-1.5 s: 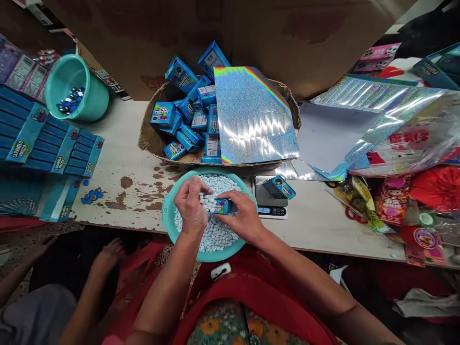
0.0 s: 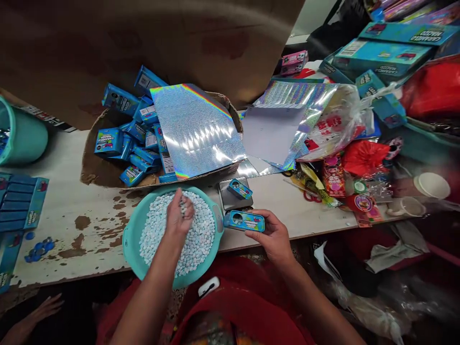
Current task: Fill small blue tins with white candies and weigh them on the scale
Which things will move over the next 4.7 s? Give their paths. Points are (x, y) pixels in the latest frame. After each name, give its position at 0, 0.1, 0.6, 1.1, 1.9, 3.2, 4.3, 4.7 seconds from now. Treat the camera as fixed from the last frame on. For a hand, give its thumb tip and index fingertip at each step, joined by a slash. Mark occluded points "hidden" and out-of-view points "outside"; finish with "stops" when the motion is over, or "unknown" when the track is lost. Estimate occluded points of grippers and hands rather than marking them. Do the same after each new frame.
small blue candy tin: (244, 221) (261, 219) (285, 219) (290, 217) (286, 219) (238, 191) (193, 222) (188, 220)
small blue candy tin: (239, 190) (239, 190) (239, 190) (239, 190) (242, 189) (102, 222) stops
left hand: (184, 188)/(184, 201) (206, 175)/(208, 188) (234, 159)/(237, 173) (204, 192)/(203, 197) (244, 183)/(242, 188) (126, 218)/(124, 224) (143, 207)/(149, 221) (137, 204)/(155, 214)
right hand: (245, 232)/(252, 215) (262, 228)/(268, 214) (289, 224)/(294, 214) (294, 222)/(301, 214) (291, 224)/(296, 215) (277, 202)/(275, 197) (183, 234)/(185, 219) (182, 232)/(184, 215)

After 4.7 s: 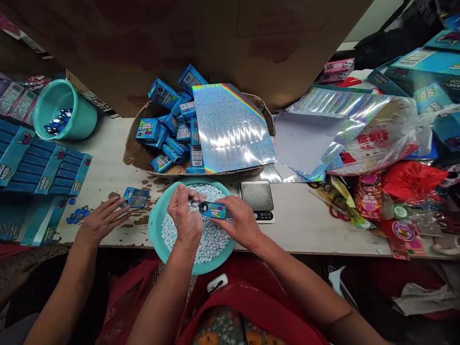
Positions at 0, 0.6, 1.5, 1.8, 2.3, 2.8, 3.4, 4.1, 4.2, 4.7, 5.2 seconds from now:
small blue candy tin: (213, 210) (215, 207) (264, 195) stops
small blue candy tin: hidden hidden (164, 158) (220, 228) (223, 257) (214, 223) (206, 219) (204, 218) (206, 214) (207, 214) (222, 213)
left hand: (181, 184)/(193, 197) (187, 177)/(198, 195) (163, 158)/(154, 152) (191, 213)/(194, 208) (200, 201)/(193, 202) (180, 204)/(183, 207) (170, 195)/(177, 203) (178, 196)/(185, 200) (179, 196)/(186, 200) (172, 190)/(184, 194) (209, 203)/(207, 203)
right hand: (210, 219)/(214, 204) (214, 215)/(217, 200) (258, 219)/(274, 205) (208, 250)/(216, 223) (230, 242)/(231, 231) (211, 231)/(215, 217) (200, 229)/(202, 213) (201, 227)/(203, 211) (201, 226)/(203, 211) (206, 224)/(209, 209) (219, 219)/(224, 205)

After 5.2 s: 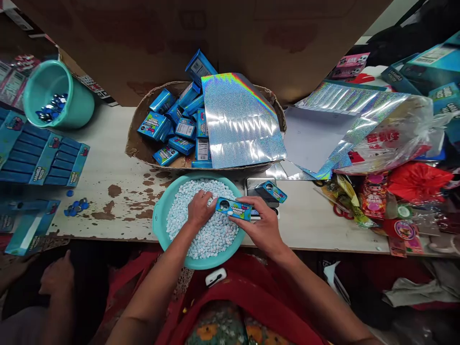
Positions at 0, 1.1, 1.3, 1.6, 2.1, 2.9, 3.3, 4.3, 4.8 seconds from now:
small blue candy tin: (271, 194) (271, 194) (271, 194) (271, 194) (271, 194) (266, 183) (233, 201) (218, 218) (215, 223)
small blue candy tin: (234, 209) (215, 210) (215, 208) (212, 209) (239, 231) (294, 204) (269, 190) stops
left hand: (215, 198)/(213, 198) (188, 185)/(189, 186) (187, 183)/(194, 185) (194, 179)/(198, 186) (208, 199)/(205, 199) (263, 190)/(267, 179) (236, 211)/(229, 195) (191, 208)/(197, 204) (198, 219)/(201, 211)
right hand: (231, 216)/(237, 202) (212, 216)/(216, 203) (213, 215)/(215, 203) (212, 216)/(217, 203) (247, 243)/(252, 225) (298, 209)/(304, 201) (271, 198)/(282, 183) (221, 225)/(222, 211) (222, 227)/(224, 212)

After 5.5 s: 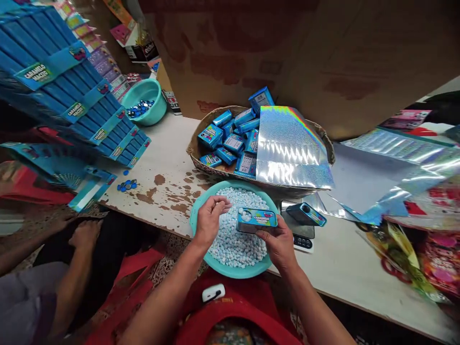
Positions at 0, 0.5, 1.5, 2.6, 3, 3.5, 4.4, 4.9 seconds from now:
small blue candy tin: (257, 220) (217, 217) (156, 182) hidden hidden hidden hidden hidden
small blue candy tin: (307, 215) (307, 215) (307, 215) (281, 222) (256, 224) (254, 223) (306, 215) (304, 208)
small blue candy tin: (211, 135) (211, 135) (211, 135) (211, 135) (211, 135) (211, 135) (212, 133) (226, 147)
left hand: (227, 202)/(230, 201) (215, 224)/(215, 207) (204, 205)/(201, 197) (241, 189)/(237, 197) (250, 187)/(248, 197) (254, 187)/(249, 201) (217, 145)/(212, 127) (228, 151)/(223, 142)
right hand: (255, 229)/(261, 215) (231, 230)/(240, 213) (287, 265)/(291, 261) (280, 226)/(291, 216) (255, 228)/(263, 217) (254, 228)/(262, 217) (310, 212)/(324, 211) (297, 199)/(318, 187)

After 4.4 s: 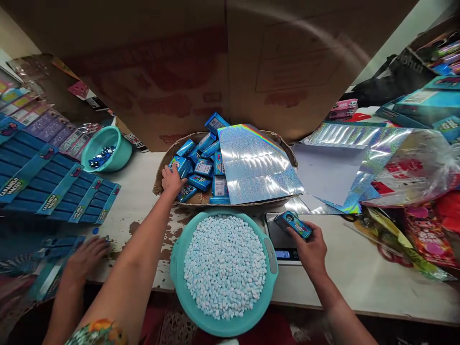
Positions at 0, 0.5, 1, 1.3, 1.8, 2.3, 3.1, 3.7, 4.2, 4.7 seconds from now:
small blue candy tin: (293, 225) (283, 225) (293, 225) stops
small blue candy tin: (179, 167) (190, 181) (238, 318) (261, 307) (236, 277) (229, 270) (239, 263) (236, 265) (215, 239) (254, 271)
left hand: (185, 178)/(175, 163) (188, 190)/(182, 180) (231, 235)/(229, 223) (239, 245)/(235, 240) (215, 242)/(217, 243) (207, 234)/(209, 238) (221, 233)/(223, 239) (220, 235)/(223, 240) (226, 230)/(223, 230) (235, 241)/(229, 245)
right hand: (290, 227)/(303, 221) (264, 228)/(277, 212) (233, 338)/(241, 301) (256, 317)/(263, 290) (226, 286)/(233, 269) (217, 279)/(222, 261) (227, 277)/(234, 258) (225, 273)/(231, 256) (202, 256)/(213, 236) (247, 283)/(259, 264)

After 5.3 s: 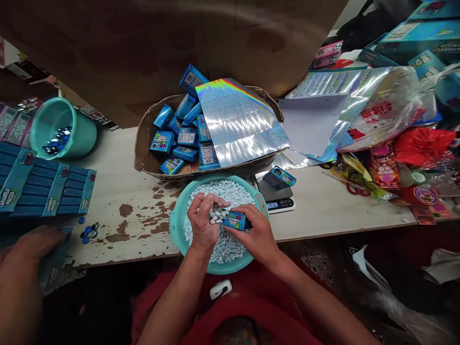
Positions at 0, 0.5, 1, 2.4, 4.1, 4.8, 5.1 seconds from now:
small blue candy tin: (280, 178) (280, 178) (280, 178) (280, 178) (318, 199) (287, 186) (247, 213)
small blue candy tin: (234, 220) (231, 221) (241, 215) (281, 179) (151, 204) (147, 206) (147, 206)
left hand: (211, 198)/(214, 207) (210, 194)/(210, 201) (226, 189)/(223, 206) (222, 190)/(227, 192) (152, 201)/(138, 193) (220, 196)/(220, 202) (205, 191)/(210, 200)
right hand: (226, 229)/(230, 214) (223, 228)/(228, 213) (224, 225)/(229, 209) (277, 188)/(282, 178) (319, 200)/(328, 193) (286, 190)/(295, 182) (248, 220)/(254, 204)

